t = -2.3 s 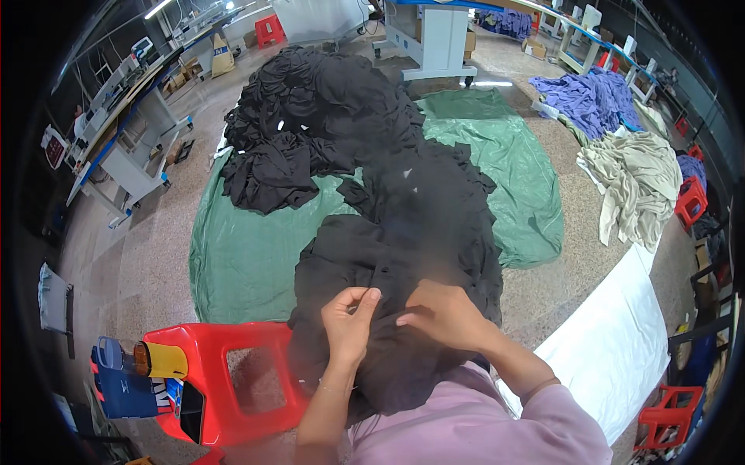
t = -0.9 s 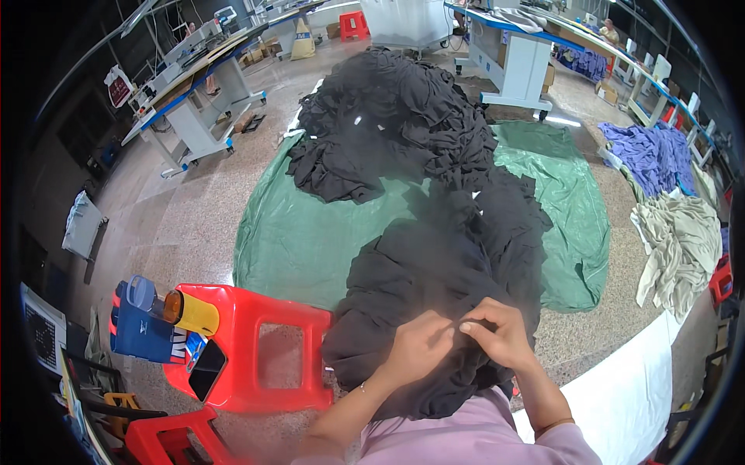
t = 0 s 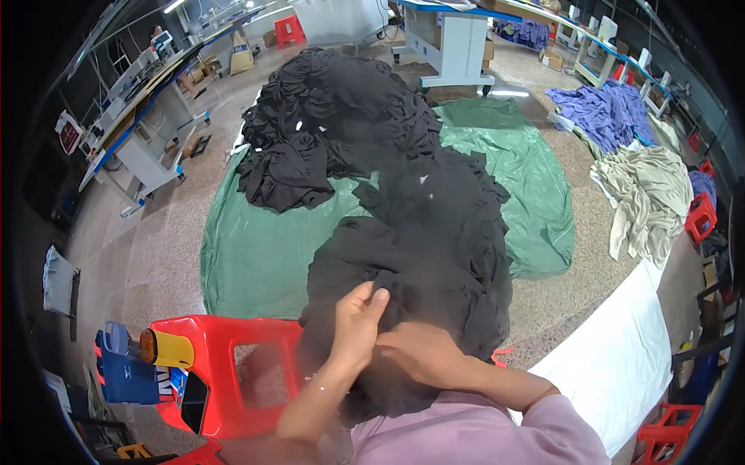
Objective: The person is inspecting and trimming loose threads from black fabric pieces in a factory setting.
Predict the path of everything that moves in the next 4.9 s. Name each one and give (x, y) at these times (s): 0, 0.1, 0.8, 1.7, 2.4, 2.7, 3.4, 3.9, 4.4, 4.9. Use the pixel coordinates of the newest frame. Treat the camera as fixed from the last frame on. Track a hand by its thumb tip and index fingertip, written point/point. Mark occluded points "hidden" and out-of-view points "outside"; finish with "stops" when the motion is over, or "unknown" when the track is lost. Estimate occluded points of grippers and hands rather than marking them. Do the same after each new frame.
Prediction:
black button-up garment: (390, 320) (386, 320) (381, 323) (376, 326) (388, 324) (387, 321) (335, 91) (287, 157) stops
black button-up garment: hidden hidden hidden hidden hidden hidden (395, 333) (402, 316) (418, 313) (408, 307)
left hand: (391, 292)/(396, 300) (389, 291)/(395, 292) (407, 310)/(410, 308) (410, 320)/(393, 326) (400, 326)/(387, 330) (403, 327)/(392, 325) (207, 160)/(209, 117) (379, 316)/(376, 314) (414, 371)/(406, 354) (333, 274)/(326, 265)
right hand: (388, 356)/(385, 345) (392, 351)/(391, 335) (424, 333)/(424, 326) (423, 328)/(421, 318) (411, 316)/(408, 312) (412, 346)/(404, 319) (500, 81)/(496, 73) (453, 296)/(458, 286) (487, 306)/(493, 295) (419, 242)/(424, 229)

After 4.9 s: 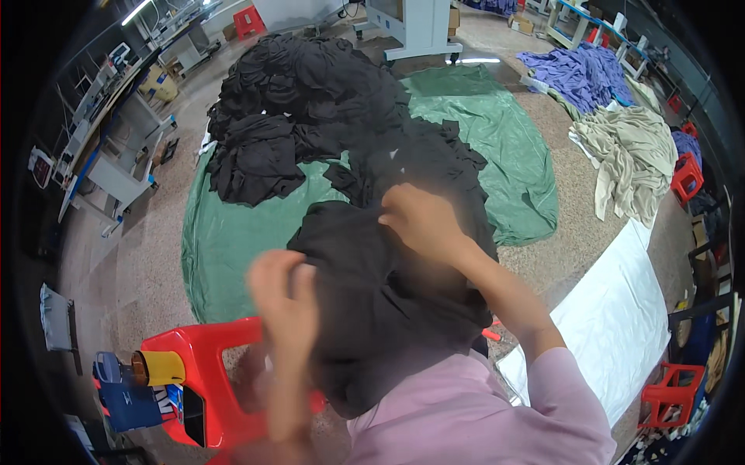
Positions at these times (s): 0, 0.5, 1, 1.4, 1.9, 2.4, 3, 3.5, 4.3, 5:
black button-up garment: (378, 296) (373, 299) (373, 302) (377, 299) (342, 321) (348, 321) (361, 306) (374, 302) stops
left hand: (299, 268)/(290, 260) (386, 267)/(382, 260) (374, 262)/(374, 258) (380, 259)/(378, 259) (400, 277)/(403, 279) (403, 284)/(403, 279) (368, 292)/(379, 304) (395, 285)/(398, 295) (382, 300)/(384, 301) (389, 317)/(388, 312)
right hand: (387, 222)/(390, 207) (403, 257)/(402, 250) (389, 298)/(387, 283) (395, 289)/(398, 279) (412, 281)/(405, 276) (415, 274)/(415, 276) (403, 319)/(402, 311) (392, 328)/(390, 318) (401, 308)/(395, 296) (399, 312)/(395, 304)

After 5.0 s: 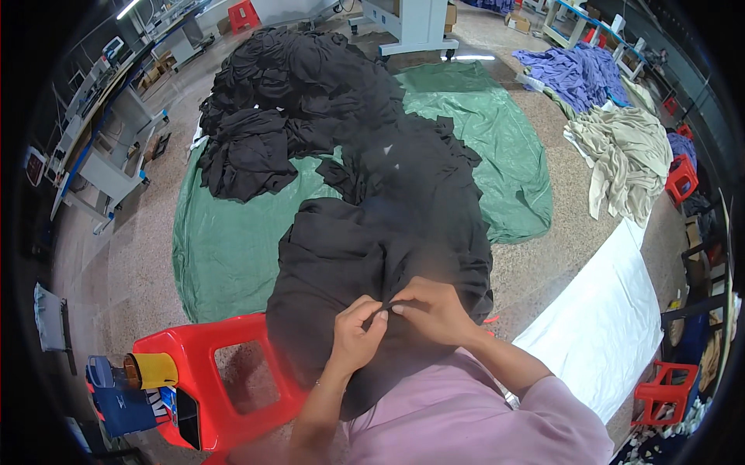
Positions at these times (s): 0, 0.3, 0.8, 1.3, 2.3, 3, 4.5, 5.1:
left hand: (387, 315)/(386, 310) (382, 308)/(384, 310) (400, 293)/(389, 309) (396, 292)/(403, 288) (376, 285)/(379, 288) (392, 309)/(392, 306) stops
right hand: (398, 310)/(394, 302) (394, 303)/(394, 305) (386, 343)/(382, 334) (414, 299)/(418, 287) (415, 304)/(414, 301) (403, 311)/(401, 302) (406, 315)/(403, 307) (408, 318)/(403, 310)

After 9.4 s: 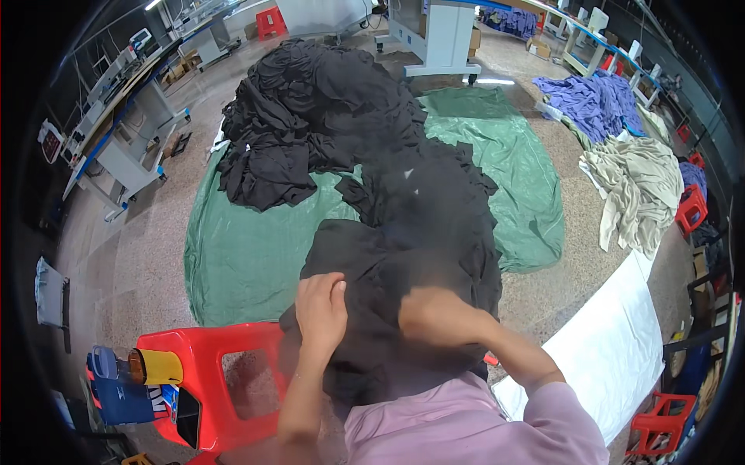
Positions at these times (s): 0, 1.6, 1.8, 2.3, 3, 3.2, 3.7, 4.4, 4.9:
black button-up garment: (384, 320) (391, 317) (368, 325) (354, 342) (351, 346) (350, 344) (356, 339) (343, 346) (352, 334)
left hand: (341, 284)/(341, 280) (362, 265)/(366, 261) (363, 266)/(369, 275) (401, 285)/(389, 290) (411, 317)/(402, 318) (415, 323)/(406, 319) (419, 321)/(419, 323) (406, 305)/(414, 317) (419, 317)/(420, 314)
right hand: (411, 329)/(411, 324) (395, 289)/(394, 269) (393, 296)/(402, 279) (418, 316)/(420, 309) (419, 323)/(415, 317) (422, 319)/(418, 314) (426, 302)/(427, 310) (406, 350)/(409, 343) (428, 338)/(425, 330)

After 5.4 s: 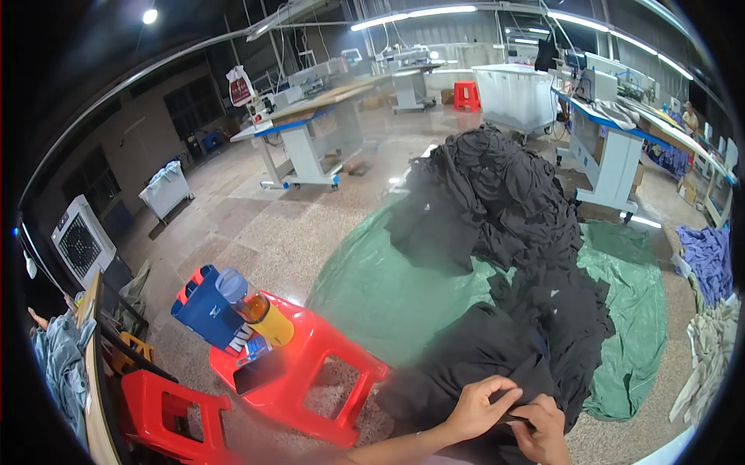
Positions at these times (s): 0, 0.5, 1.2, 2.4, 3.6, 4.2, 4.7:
black button-up garment: (471, 389) (485, 378) (482, 397) (490, 399) stops
left hand: (515, 393)/(511, 387) (497, 398)/(498, 400) (498, 409)/(498, 403) (488, 421)/(479, 424) (481, 415)/(482, 416) (478, 422)/(474, 425) (478, 425)/(478, 426)
right hand: (512, 419)/(515, 412) (514, 410)/(514, 406) (507, 412)/(508, 408) (479, 451)/(485, 444) (492, 433)/(495, 427) stops

